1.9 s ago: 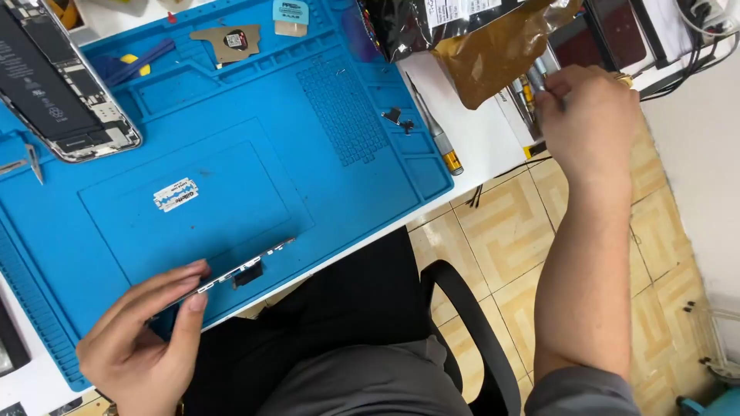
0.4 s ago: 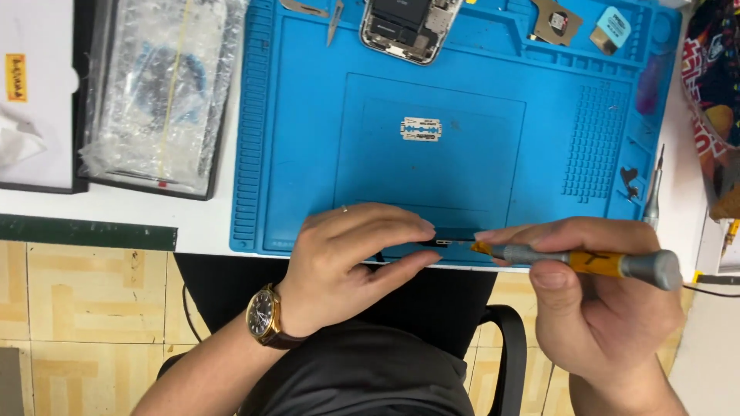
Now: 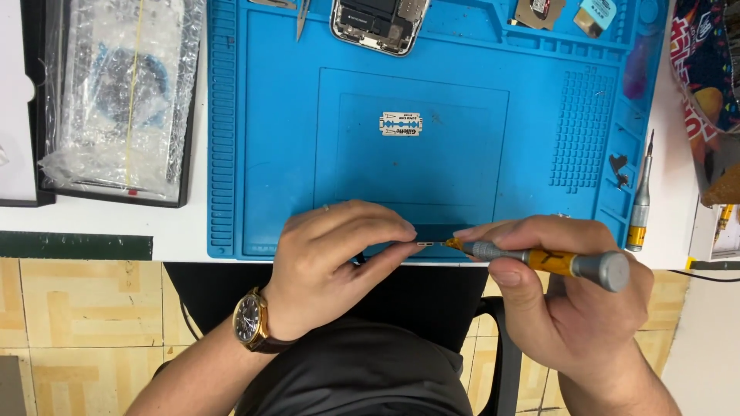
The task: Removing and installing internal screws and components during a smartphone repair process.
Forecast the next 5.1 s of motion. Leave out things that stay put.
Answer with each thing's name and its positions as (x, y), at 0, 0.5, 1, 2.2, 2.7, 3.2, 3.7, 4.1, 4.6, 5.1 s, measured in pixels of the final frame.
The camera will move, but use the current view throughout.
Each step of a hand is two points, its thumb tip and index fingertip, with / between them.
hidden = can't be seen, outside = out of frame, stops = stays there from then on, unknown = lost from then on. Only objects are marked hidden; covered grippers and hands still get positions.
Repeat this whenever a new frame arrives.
grey precision screwdriver with amber-taped tip: (530, 258) (501, 258) (510, 253) (516, 257) (502, 254) (507, 259) (504, 262) (510, 257) (645, 209) (558, 149)
right hand: (503, 265)/(517, 235) (490, 305)/(486, 249) (497, 303)/(447, 234) (508, 280)/(519, 250) (500, 289)/(490, 253) (484, 292)/(476, 259) (491, 294)/(476, 249) (506, 297)/(452, 243) (599, 217)/(599, 180) (557, 148)/(543, 95)

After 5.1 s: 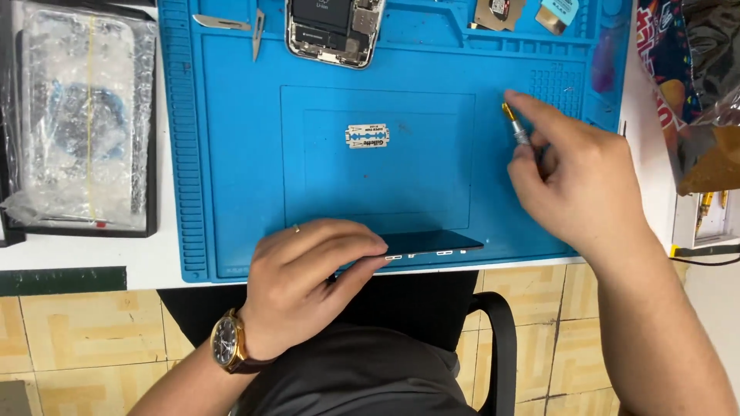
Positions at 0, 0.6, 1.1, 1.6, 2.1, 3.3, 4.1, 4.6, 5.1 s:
black phone display panel: (393, 245) (394, 247) (393, 247) (396, 242) (396, 246) (383, 257) (388, 253) stops
grey precision screwdriver with amber-taped tip: (527, 148) (534, 154) (559, 179) (539, 267) (524, 263) (536, 268) (563, 164) (540, 169) (584, 276)
left hand: (384, 256)/(381, 248) (387, 259)/(383, 250) (391, 255)/(381, 245) (447, 241)/(432, 239) (441, 231)/(428, 248) (441, 241)/(422, 263) (444, 246)/(427, 267) (455, 247)/(435, 257) (460, 233)/(453, 252)
right hand: (527, 147)/(508, 95) (527, 160)/(513, 99) (556, 185)/(529, 126) (543, 301)/(534, 259) (529, 304)/(514, 255) (518, 329)/(475, 252) (555, 174)/(555, 129) (541, 179)/(517, 119) (589, 296)/(588, 261)

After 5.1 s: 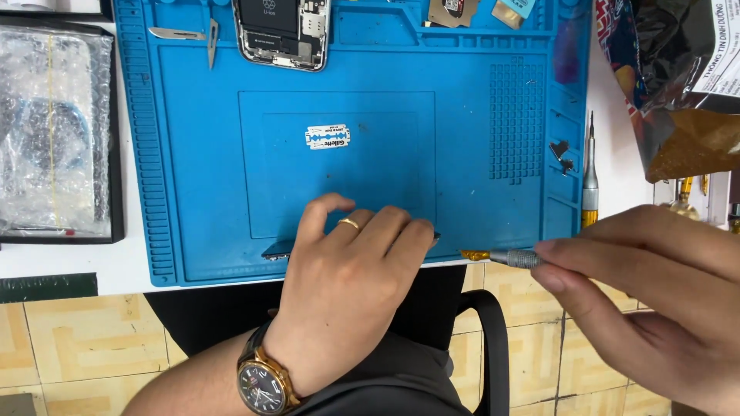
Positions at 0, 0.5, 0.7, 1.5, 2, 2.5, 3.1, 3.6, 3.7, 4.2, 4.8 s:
black phone display panel: (351, 244) (354, 244) (353, 243) (351, 243) (352, 243) (360, 253) (370, 250) (373, 246) (371, 244) (366, 264) (366, 260)
grey precision screwdriver with amber-taped tip: (541, 261) (523, 249) (522, 247) (516, 254) (566, 219) (507, 165) (506, 157) (514, 152) (523, 148) (577, 287) (568, 284)
left hand: (420, 224)/(413, 242) (411, 220)/(414, 247) (411, 219)/(413, 245) (417, 223)/(414, 244) (426, 227)/(411, 241) (366, 265)/(363, 253) (380, 266)/(395, 253) (392, 246)/(407, 235) (410, 256)/(411, 234) (441, 284)/(423, 262) (435, 282)/(421, 266)
right hand: (547, 281)/(545, 246) (516, 262)/(520, 239) (515, 261)/(517, 239) (526, 279)/(499, 241) (550, 236)/(570, 210) (501, 167)/(481, 118) (500, 160)/(484, 112) (512, 159)/(497, 100) (518, 157)/(517, 90) (572, 341)/(591, 256) (565, 298)/(576, 259)

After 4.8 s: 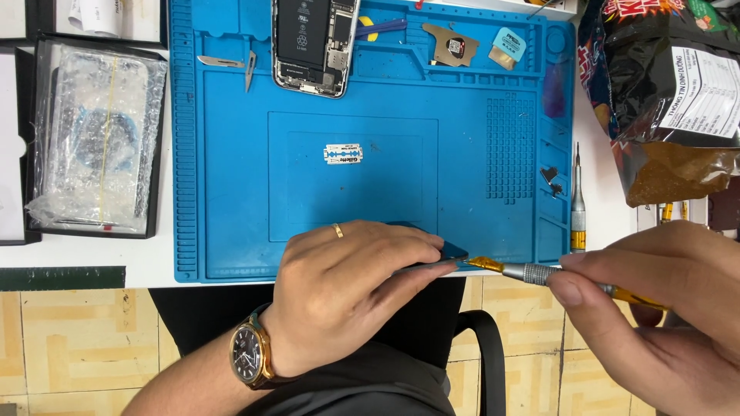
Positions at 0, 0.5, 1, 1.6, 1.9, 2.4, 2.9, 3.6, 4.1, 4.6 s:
black phone display panel: (387, 250) (389, 248) (390, 247) (392, 246) (392, 244) (387, 242) (394, 243) (311, 253) (309, 261) (368, 277)
grey precision screwdriver with amber-taped tip: (560, 280) (564, 278) (567, 283) (564, 281) (596, 199) (512, 195) (520, 187) (541, 218) (474, 278) (549, 333)
left hand: (446, 269)/(435, 255) (446, 272)/(435, 255) (445, 270)/(436, 253) (448, 271)/(436, 252) (450, 276)/(431, 257) (443, 271)/(424, 253) (401, 261)/(401, 230) (342, 248)/(364, 232) (329, 261)/(355, 267) (368, 280)/(386, 276)
right hand: (557, 291)/(566, 258) (558, 292)/(566, 265) (586, 288)/(558, 245) (573, 310)/(549, 270) (576, 209)/(606, 180) (505, 185)/(487, 139) (522, 186)/(494, 134) (528, 227)/(548, 199) (468, 279)/(476, 273) (559, 351)/(557, 307)

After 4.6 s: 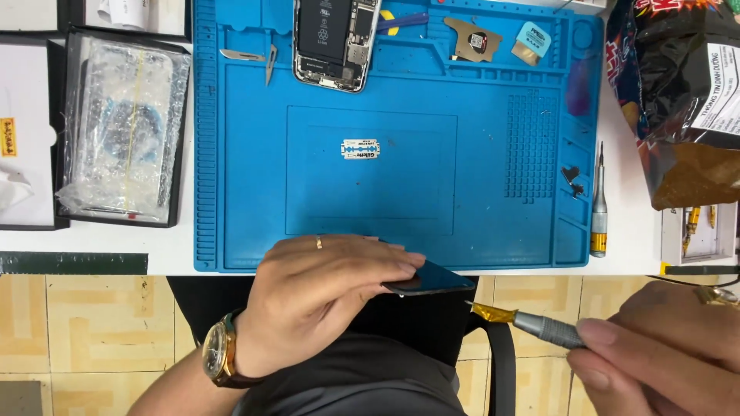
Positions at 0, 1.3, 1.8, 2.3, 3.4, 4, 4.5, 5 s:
black phone display panel: (387, 272) (371, 271) (303, 250) (356, 255) (322, 264) stops
grey precision screwdriver with amber-taped tip: (569, 336) (614, 276) (618, 285) (559, 267) (349, 277) (339, 276) (344, 275) (360, 280)
left hand: (388, 275)/(406, 272) (388, 294)/(401, 285) (268, 257)/(257, 236) (295, 260)/(316, 247) (305, 267)/(330, 252) stops
right hand: (579, 354)/(578, 310) (626, 282)/(636, 260) (628, 301)/(640, 278) (570, 294)/(575, 257) (352, 302)/(350, 275) (342, 303)/(338, 275) (350, 299)/(345, 274) (362, 313)/(329, 282)

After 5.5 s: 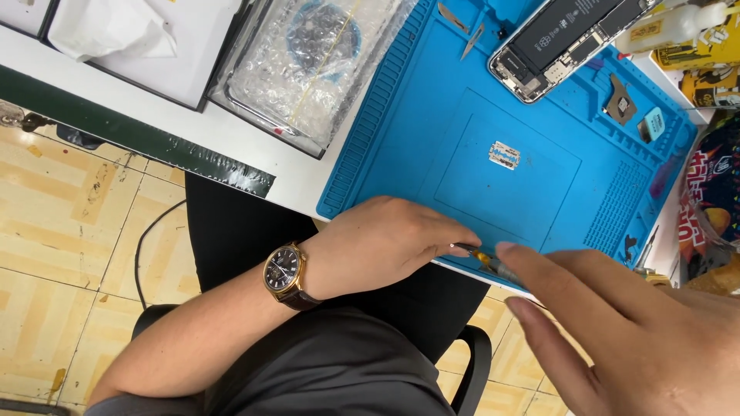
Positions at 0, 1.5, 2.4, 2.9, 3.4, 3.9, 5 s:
black phone display panel: (468, 248) (501, 251) (505, 254) (502, 253) (501, 253) (497, 254) (507, 250)
grey precision screwdriver with amber-taped tip: (532, 285) (618, 237) (567, 300) (564, 296) (565, 296) (580, 302) (625, 243)
left hand: (452, 248)/(477, 242) (452, 242)/(487, 236) (497, 264)/(501, 251) (489, 261)/(499, 249) (484, 254)/(498, 248) stops
right hand: (521, 313)/(508, 250) (627, 245)/(626, 192) (566, 326)/(571, 297) (566, 323)/(571, 294) (562, 318)/(571, 299) (566, 335)/(534, 278) (623, 242)/(630, 219)

